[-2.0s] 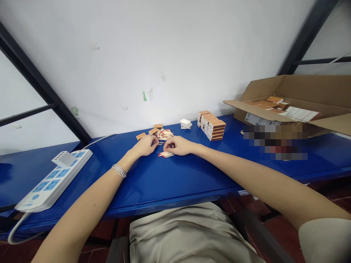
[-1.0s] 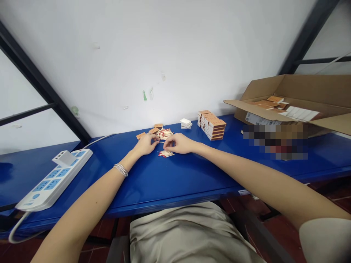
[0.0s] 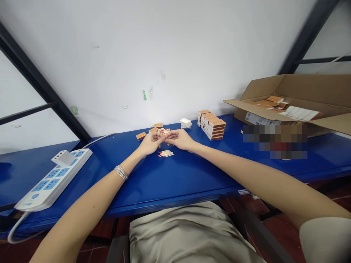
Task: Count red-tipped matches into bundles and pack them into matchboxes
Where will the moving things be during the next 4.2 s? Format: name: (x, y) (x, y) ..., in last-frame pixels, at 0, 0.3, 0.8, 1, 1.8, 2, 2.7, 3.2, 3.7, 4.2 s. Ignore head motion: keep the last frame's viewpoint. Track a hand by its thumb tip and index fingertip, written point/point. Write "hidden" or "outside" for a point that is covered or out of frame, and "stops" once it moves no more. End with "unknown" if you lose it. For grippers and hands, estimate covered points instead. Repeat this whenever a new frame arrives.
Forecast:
left hand: (167, 138)/(164, 139) (168, 137)/(164, 139) (168, 138)/(164, 139) (167, 138)/(163, 139) (159, 140)/(159, 139) (157, 139)/(157, 140) (165, 139)/(164, 140) (159, 141)/(160, 142) stops
right hand: (165, 141)/(164, 140) (165, 141)/(164, 140) (166, 142)/(165, 141) (166, 142)/(165, 141) (174, 139)/(172, 138) (171, 139)/(170, 140) (165, 135)/(166, 137) (164, 151)/(164, 150) (170, 143)/(169, 142) (171, 139)/(169, 141)

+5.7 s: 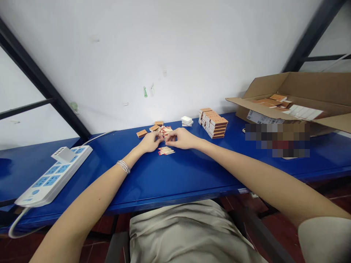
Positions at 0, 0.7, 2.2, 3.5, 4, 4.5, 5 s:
left hand: (163, 139)/(163, 141) (165, 138)/(164, 139) (168, 136)/(165, 132) (160, 151)/(159, 151) (162, 152)/(161, 153) (163, 146)/(161, 146) (166, 147)/(163, 148)
right hand: (168, 145)/(166, 145) (167, 137)/(168, 137) (167, 135)/(166, 135) (169, 145)/(166, 145) (170, 156)/(166, 147) (167, 154)/(162, 145) (168, 149)/(167, 145)

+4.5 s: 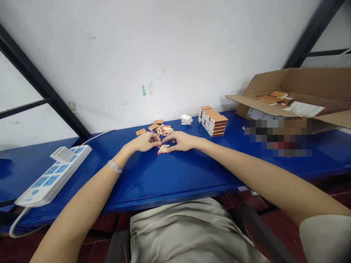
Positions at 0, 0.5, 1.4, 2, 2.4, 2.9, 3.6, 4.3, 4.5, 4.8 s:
left hand: (162, 145)/(160, 145) (165, 146)/(162, 147) (160, 140)/(160, 140) (160, 141)/(160, 141) (165, 145)/(163, 143) (161, 142)/(159, 142) (163, 143)/(161, 142) (159, 143)/(163, 144) (156, 141)/(160, 142) (156, 139)/(160, 137)
right hand: (167, 153)/(161, 144) (167, 148)/(166, 144) (176, 131)/(175, 132) (171, 137)/(168, 137) (173, 136)/(172, 137) (171, 137)/(169, 139) (173, 135)/(172, 137) (173, 135)/(171, 135) (173, 135)/(172, 136) (171, 137)/(170, 139)

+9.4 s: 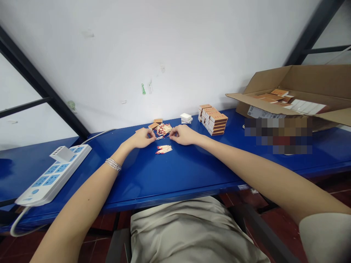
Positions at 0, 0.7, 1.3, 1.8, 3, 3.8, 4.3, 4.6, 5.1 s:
red-tipped match: hidden (169, 135) (164, 143) hidden hidden hidden hidden hidden hidden
left hand: (156, 138)/(154, 141) (160, 139)/(158, 140) (158, 137)/(158, 139) (164, 137)/(164, 137) (166, 132)/(162, 130) (159, 136)/(157, 136) (159, 136)/(159, 135) (158, 134)/(158, 134) (166, 135)/(164, 136)
right hand: (172, 138)/(169, 138) (174, 134)/(171, 134) (169, 140)/(167, 142) (167, 136)/(165, 134) (164, 134)/(161, 133) (171, 136)/(166, 135) (170, 138)/(166, 140) (170, 138)/(167, 139) (166, 131)/(165, 131)

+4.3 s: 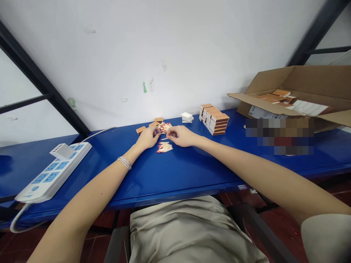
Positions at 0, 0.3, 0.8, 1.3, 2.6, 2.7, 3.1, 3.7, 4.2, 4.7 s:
right hand: (170, 137)/(167, 139) (171, 137)/(167, 138) (166, 130)/(166, 130) (169, 138)/(166, 138) (173, 135)/(173, 136) (173, 135)/(173, 135) (173, 133)/(171, 132) (167, 141)/(166, 140) (173, 131)/(170, 128) (175, 129)/(172, 129)

